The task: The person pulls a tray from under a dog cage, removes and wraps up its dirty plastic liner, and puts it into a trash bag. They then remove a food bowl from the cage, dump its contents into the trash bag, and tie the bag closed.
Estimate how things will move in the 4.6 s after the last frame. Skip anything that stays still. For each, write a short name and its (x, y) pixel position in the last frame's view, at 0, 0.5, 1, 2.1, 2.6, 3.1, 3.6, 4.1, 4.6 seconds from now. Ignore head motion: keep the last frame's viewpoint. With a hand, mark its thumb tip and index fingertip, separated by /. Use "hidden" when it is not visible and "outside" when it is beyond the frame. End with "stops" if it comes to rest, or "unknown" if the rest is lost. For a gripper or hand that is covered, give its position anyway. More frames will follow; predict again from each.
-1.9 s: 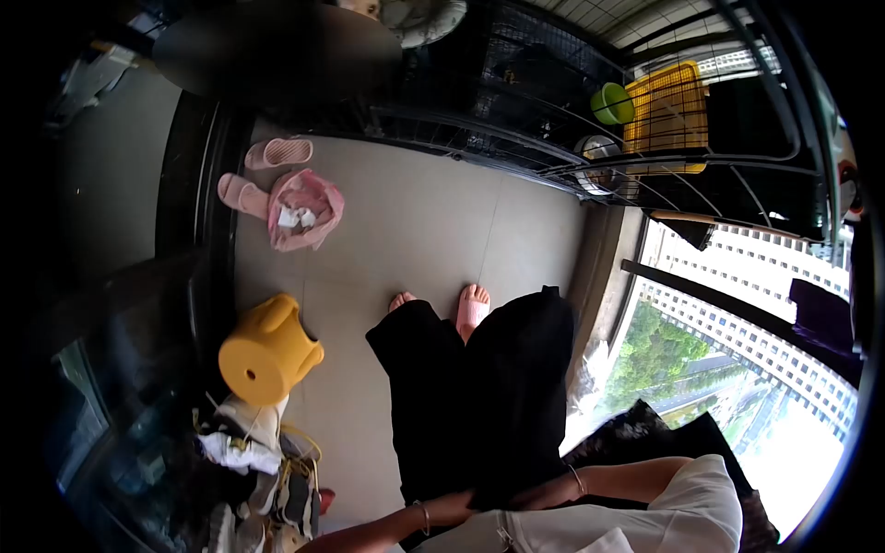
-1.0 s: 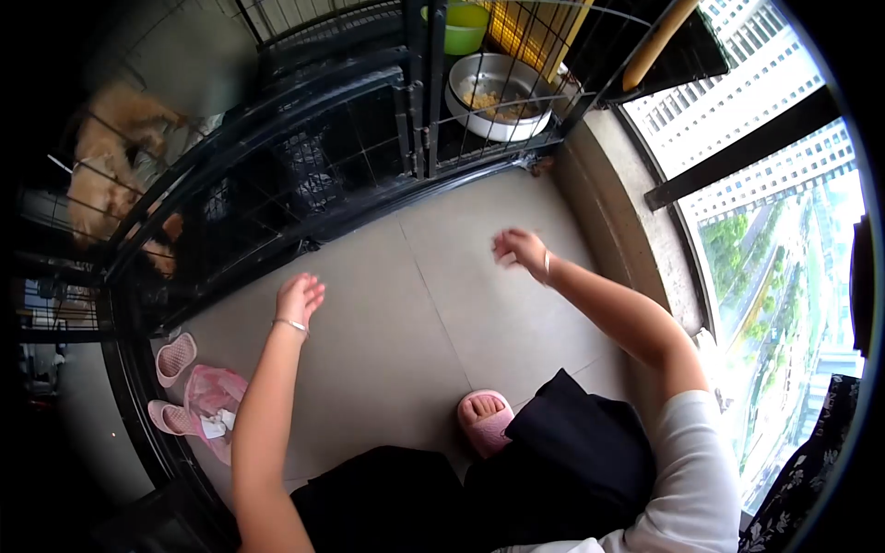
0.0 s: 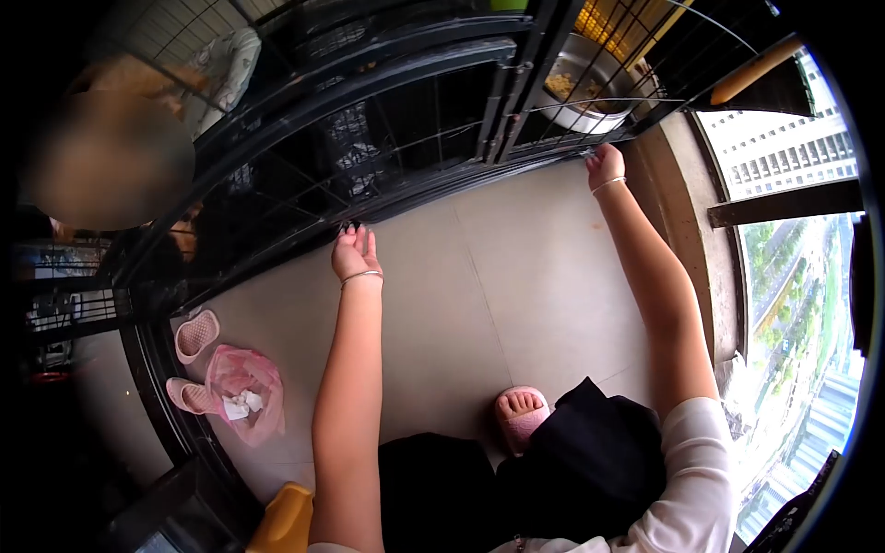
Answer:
black plastic tray: (470, 176) (462, 180) (470, 175) (476, 207) (483, 253) (494, 337) (516, 386) (513, 414) (506, 401)
clear plastic liner: (470, 180) (457, 185) (466, 178) (475, 207) (485, 269) (493, 381) (518, 429) (516, 439) (509, 426)
left hand: (352, 234)/(348, 229) (356, 227)/(353, 223) (363, 214)/(356, 215) (375, 275)/(362, 271) (388, 366)/(378, 355) (401, 449)/(394, 437) (435, 491)/(430, 478) (444, 511)/(440, 500) (453, 500)/(446, 490)
right hand: (596, 143)/(597, 143) (601, 142)/(603, 145) (601, 144)/(598, 149) (602, 205)/(611, 205) (612, 312)/(620, 304) (618, 389)/(623, 383) (626, 435)/(627, 428) (611, 460)/(616, 443) (609, 439)/(613, 430)

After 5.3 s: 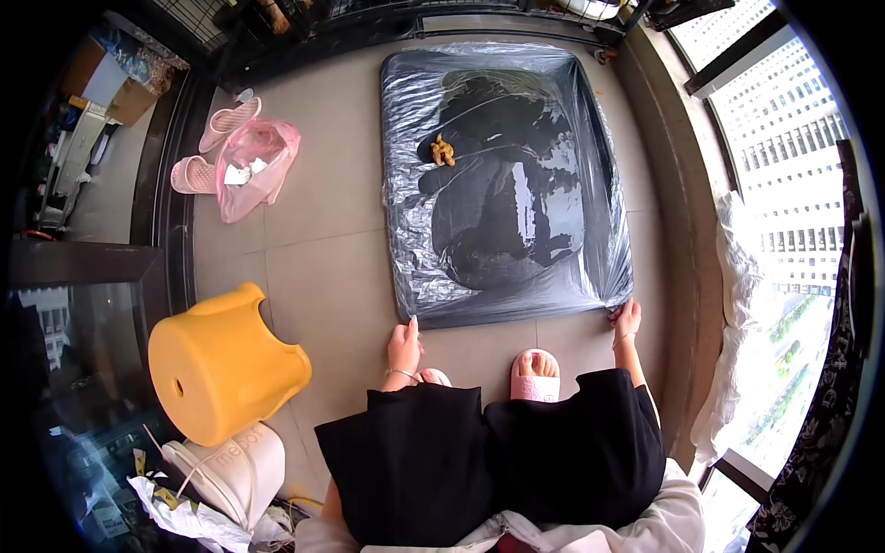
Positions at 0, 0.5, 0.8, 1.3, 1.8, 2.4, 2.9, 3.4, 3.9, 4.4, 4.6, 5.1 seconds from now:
left hand: (414, 319)/(416, 336) (412, 319)/(414, 335) (413, 312)/(401, 326) (406, 313)/(402, 322) (417, 318)/(412, 332) (422, 317)/(417, 337) (450, 328)/(458, 340) (497, 322)/(510, 326) (448, 328)/(452, 326) (425, 326)/(431, 323) (413, 321)/(419, 321) (402, 304)/(404, 302)
right hand: (630, 297)/(623, 306) (631, 290)/(625, 295) (628, 288)/(631, 296) (632, 291)/(631, 299) (638, 291)/(637, 299) (644, 283)/(640, 293) (641, 279)/(630, 273) (645, 275)/(635, 272) (642, 281)/(634, 279) (634, 277)/(627, 275) (630, 276)/(623, 276) (626, 273)/(620, 272)

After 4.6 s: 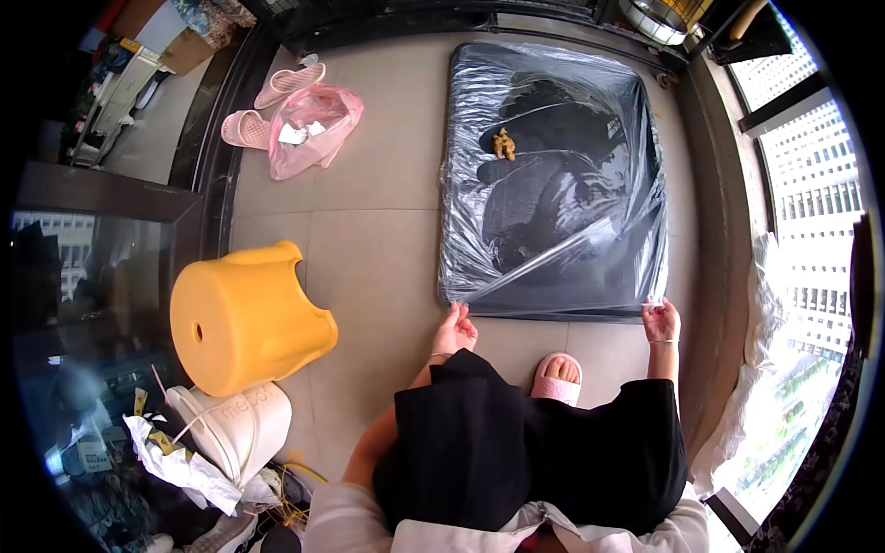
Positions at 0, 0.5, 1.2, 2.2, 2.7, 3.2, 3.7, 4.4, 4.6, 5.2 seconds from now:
black plastic tray: (553, 180) (553, 180) (553, 180) (553, 180) (553, 180) (553, 180) (562, 193) (554, 237) (558, 236) (587, 223)
clear plastic liner: (553, 180) (562, 179) (577, 162) (600, 135) (594, 136) (590, 134) (569, 140) (550, 163) (554, 162) (579, 156)
left hand: (452, 304)/(457, 306) (447, 284)/(449, 283) (479, 238)/(478, 238) (610, 219)/(625, 213) (608, 218)/(612, 210) (598, 219)/(601, 210) (576, 211)/(579, 202) (576, 202)/(565, 184) (586, 219)/(577, 200) (587, 245)/(583, 231)
right hand: (664, 298)/(657, 297) (661, 293)/(655, 291) (672, 262)/(679, 268) (622, 222)/(636, 224) (619, 225)/(637, 225) (524, 316)/(521, 324) (545, 310)/(544, 324) (566, 370)/(576, 380) (567, 374)/(572, 387) (659, 166)/(655, 175)

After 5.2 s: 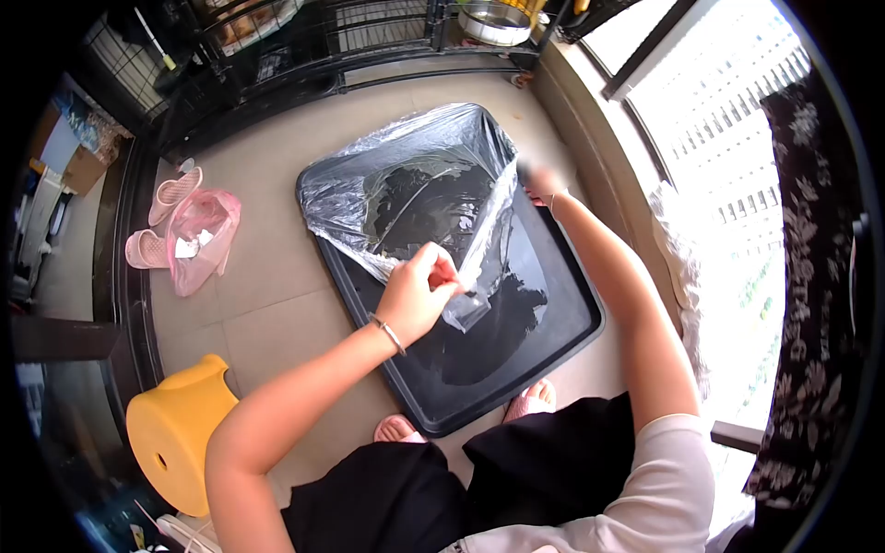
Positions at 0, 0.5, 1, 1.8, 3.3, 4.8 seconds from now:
black plastic tray: (449, 265) (444, 249) (435, 245) (428, 249) (449, 261) (449, 261)
clear plastic liner: (422, 205) (419, 185) (420, 170) (411, 192) (395, 201) (374, 234)
left hand: (457, 285)/(447, 274) (460, 284)/(449, 277) (467, 290)/(452, 285) (474, 269)/(460, 263) (460, 272)/(451, 274) (323, 242)/(314, 238)
right hand: (526, 170)/(526, 179) (514, 150)/(514, 152) (500, 139)/(503, 134) (482, 114)/(486, 110) (428, 155)/(430, 147) (442, 224)/(439, 218)

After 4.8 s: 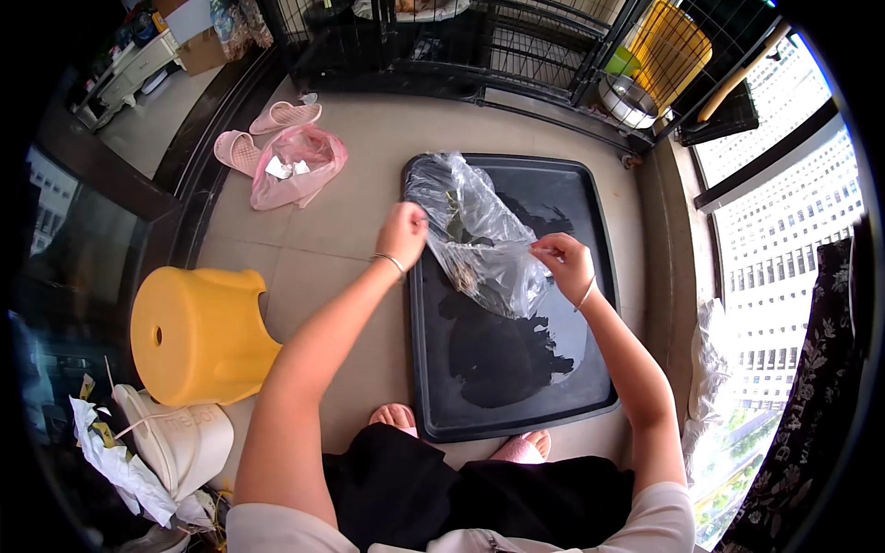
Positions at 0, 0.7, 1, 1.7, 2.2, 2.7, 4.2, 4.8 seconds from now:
clear plastic liner: (477, 235) (477, 214) (479, 228) (481, 220) (489, 213) (496, 208) (543, 234) (606, 214)
left hand: (424, 222)/(418, 215) (401, 207)/(397, 221) (397, 196)/(402, 206) (392, 174)/(400, 176) (402, 154)/(403, 160) (426, 134)/(422, 138) (518, 195)/(513, 191) (313, 295)/(321, 282)
right hand: (538, 253)/(537, 248) (555, 247)/(551, 242) (556, 251)/(552, 245) (562, 258)/(559, 250) (564, 253)/(560, 247) (567, 250)/(565, 244) (556, 200)/(567, 182) (610, 150)/(627, 130)

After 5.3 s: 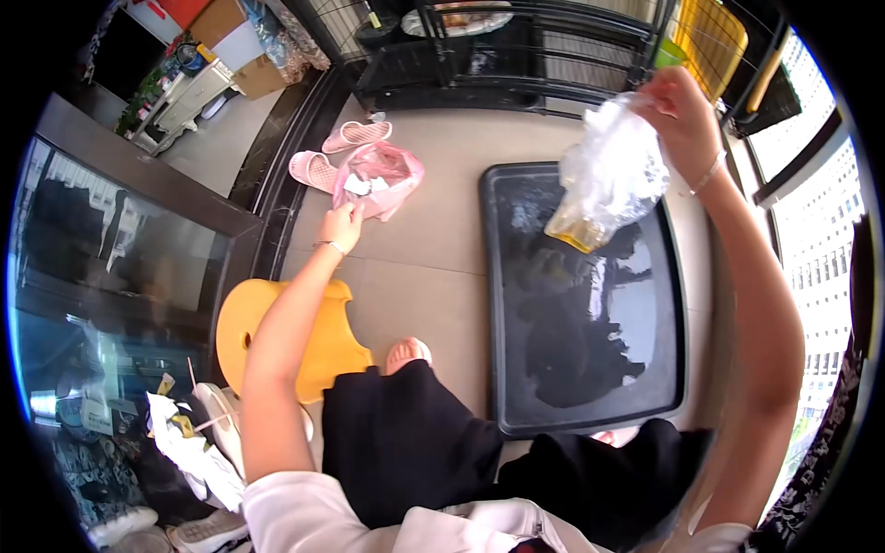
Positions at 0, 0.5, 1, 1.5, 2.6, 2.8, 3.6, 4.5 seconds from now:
clear plastic liner: (608, 173) (488, 89) (343, 90) (313, 133) hidden hidden (321, 173) hidden
pink trash bag: (378, 180) (383, 184) (381, 184) (378, 194) (333, 189) (327, 189) (337, 190) (332, 169)
left hand: (361, 208)/(353, 219) (335, 219)/(332, 222) (333, 202)/(337, 205) (332, 193)/(330, 196) (276, 169)/(275, 165) (265, 171)/(266, 168) (258, 177)/(258, 177) (243, 182)/(246, 182)
right hand: (637, 104)/(650, 84) (507, 12)/outside (347, 32)/(348, 21) (310, 97)/(307, 85) (291, 167)/(291, 163) (293, 181)/(292, 179) (381, 186)/(388, 188) (356, 104)/(360, 93)

